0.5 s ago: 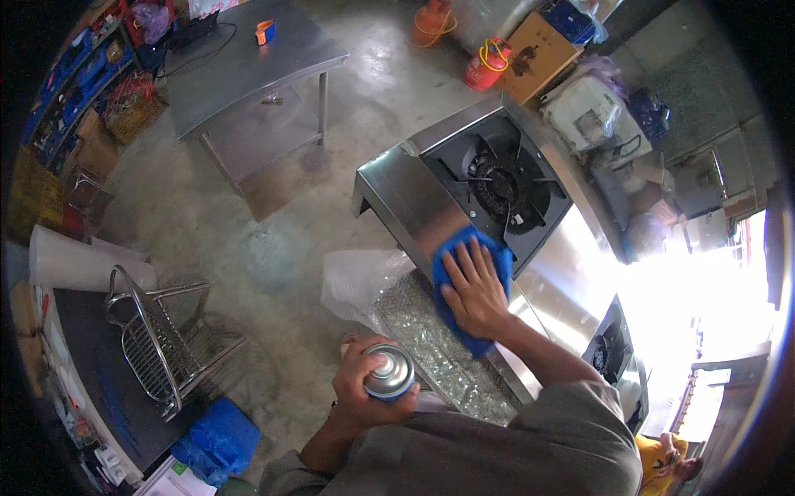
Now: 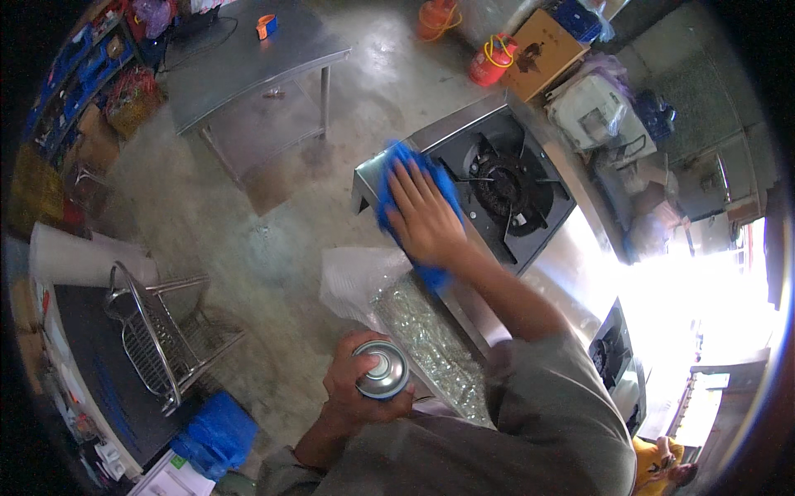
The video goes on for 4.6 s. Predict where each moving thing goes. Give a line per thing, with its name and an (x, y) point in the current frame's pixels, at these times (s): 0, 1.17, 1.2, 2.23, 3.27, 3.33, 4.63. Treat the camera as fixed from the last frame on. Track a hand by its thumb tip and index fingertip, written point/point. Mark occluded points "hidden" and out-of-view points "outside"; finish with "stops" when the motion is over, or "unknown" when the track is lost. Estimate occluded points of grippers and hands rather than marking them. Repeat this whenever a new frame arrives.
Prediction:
blue cloth: (420, 211) (482, 318) (491, 329) (469, 279) (504, 332) (508, 341) (585, 457)
aerosol spray can: (380, 370) (389, 406) (382, 401) (445, 424) (521, 469) (529, 468) (568, 477)
left hand: (412, 383)/(377, 355) (419, 410)/(386, 393) (416, 407)/(384, 389) (458, 433)/(440, 418) (519, 477)/(527, 463) (525, 478)/(532, 461) (558, 488)/(580, 471)
right hand: (396, 216)/(399, 180) (438, 304)/(440, 265) (459, 330)/(462, 291) (432, 286)/(431, 242) (485, 364)/(487, 329) (487, 369)/(491, 334) (566, 469)/(575, 452)

